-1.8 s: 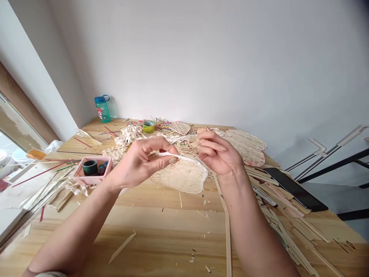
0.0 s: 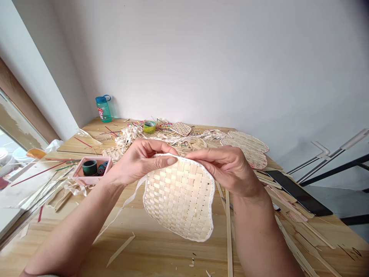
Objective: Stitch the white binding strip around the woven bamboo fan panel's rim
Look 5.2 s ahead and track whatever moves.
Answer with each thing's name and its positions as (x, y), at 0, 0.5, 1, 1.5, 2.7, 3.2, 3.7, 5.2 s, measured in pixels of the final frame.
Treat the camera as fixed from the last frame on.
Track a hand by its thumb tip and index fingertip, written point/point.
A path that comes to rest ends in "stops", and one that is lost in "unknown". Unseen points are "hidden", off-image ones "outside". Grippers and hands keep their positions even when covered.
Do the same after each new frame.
woven bamboo fan panel: (179, 197) (179, 203) (185, 215) (185, 210) (168, 183) (161, 166) (164, 165) (170, 147)
white binding strip: (131, 198) (130, 200) (135, 201) (133, 202) (120, 205) (119, 196) (122, 195) hidden
sewing needle with thread: (183, 156) (182, 160) (183, 162) (183, 158) (179, 157) hidden hidden (174, 147)
left hand: (179, 160)/(178, 162) (178, 163)/(179, 163) (182, 166)/(182, 166) (182, 165)/(183, 165) (176, 152)/(175, 155) (163, 140)/(162, 142) (166, 142)/(163, 144) (169, 148)/(175, 151)
right hand: (192, 161)/(180, 161) (192, 165)/(180, 164) (186, 164)/(184, 172) (186, 162)/(186, 168) (187, 163)/(183, 165) (299, 193)/(279, 199) unknown

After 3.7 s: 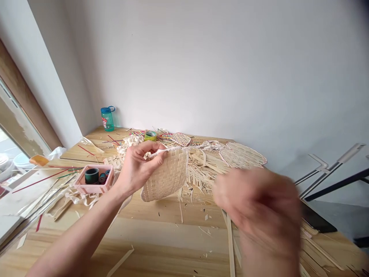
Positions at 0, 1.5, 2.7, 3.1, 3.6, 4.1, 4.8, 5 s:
woven bamboo fan panel: (166, 175) (172, 158) (179, 169) (192, 191) (179, 193) (173, 186) (170, 187) (169, 188)
white binding strip: (126, 202) hidden hidden (125, 213) (131, 203) (129, 200) (125, 198) (123, 198)
sewing needle with thread: hidden (175, 158) (183, 162) (187, 153) (188, 149) (189, 143) hidden hidden
left hand: (168, 152)/(165, 155) (171, 158)/(176, 161) (176, 170)/(180, 171) (188, 184)/(189, 187) (179, 166)/(174, 168) (180, 162)/(174, 163) (171, 154)/(167, 149) (171, 152)/(166, 150)

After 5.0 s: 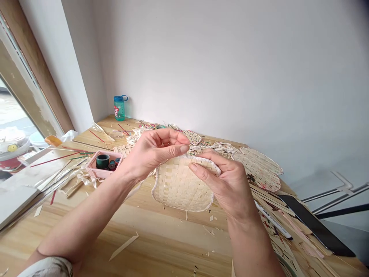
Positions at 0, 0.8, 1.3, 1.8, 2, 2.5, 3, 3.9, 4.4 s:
white binding strip: (138, 187) (136, 187) (138, 187) (140, 188) (141, 194) (142, 192) (143, 192) (145, 196) (146, 197)
left hand: (193, 147)/(186, 144) (191, 147)/(188, 141) (188, 145)/(185, 141) (186, 147)/(185, 142) (181, 150)/(181, 149) (180, 151)/(185, 155) (188, 155)/(188, 157) (192, 153)/(192, 154) (205, 157)/(193, 160)

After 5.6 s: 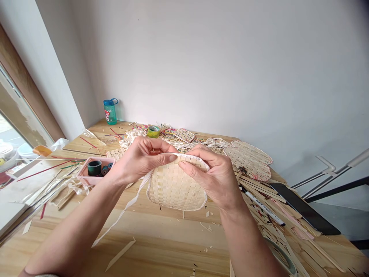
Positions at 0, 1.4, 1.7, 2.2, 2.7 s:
woven bamboo fan panel: (176, 184) (181, 195) (182, 197) (187, 204) (188, 210)
white binding strip: (134, 199) (137, 203) (136, 205) (139, 209) (139, 212)
sewing needle with thread: hidden (186, 164) (187, 166) (194, 174) (197, 178)
left hand: (179, 157)/(178, 158) (181, 166)/(181, 167) (182, 169)/(182, 169) (191, 177)/(190, 179) (195, 183)/(196, 185)
right hand: (179, 161)/(181, 164) (191, 169)/(183, 168) (194, 172)/(184, 171) (199, 175)/(192, 181) (198, 178)/(191, 185)

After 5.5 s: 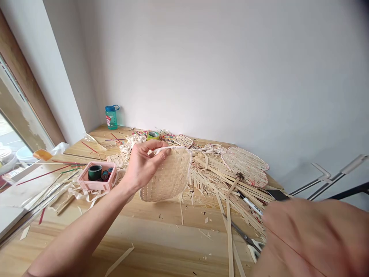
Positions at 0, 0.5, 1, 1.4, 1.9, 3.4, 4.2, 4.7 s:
woven bamboo fan panel: (167, 175) (174, 179) (174, 177) (174, 176) (178, 159) (193, 196) (184, 200) (185, 205)
white binding strip: hidden hidden hidden hidden hidden (143, 215) (138, 206) (138, 206)
sewing needle with thread: hidden (183, 154) (182, 156) (181, 156) (183, 158) (194, 153) (214, 148) (225, 141)
left hand: (175, 149)/(172, 151) (184, 155)/(179, 157) (183, 154)/(179, 156) (183, 154)/(179, 159) (179, 158)/(180, 161) (195, 179)/(194, 182) (185, 166)/(183, 164) (185, 165)/(182, 163)

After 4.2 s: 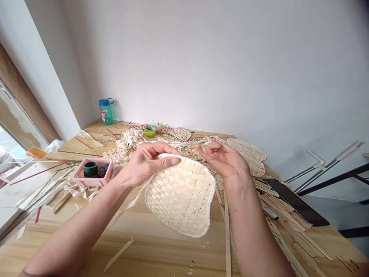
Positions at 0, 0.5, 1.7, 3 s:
woven bamboo fan panel: (181, 195) (182, 199) (179, 206) (176, 211)
sewing needle with thread: (212, 139) (223, 132) (184, 160) (189, 162)
left hand: (182, 159)/(180, 157) (182, 158)/(178, 157) (180, 163)/(180, 166) (184, 169)/(184, 169)
right hand: (213, 142)/(220, 142) (216, 132)/(223, 140) (189, 167)/(184, 163) (187, 166)/(191, 169)

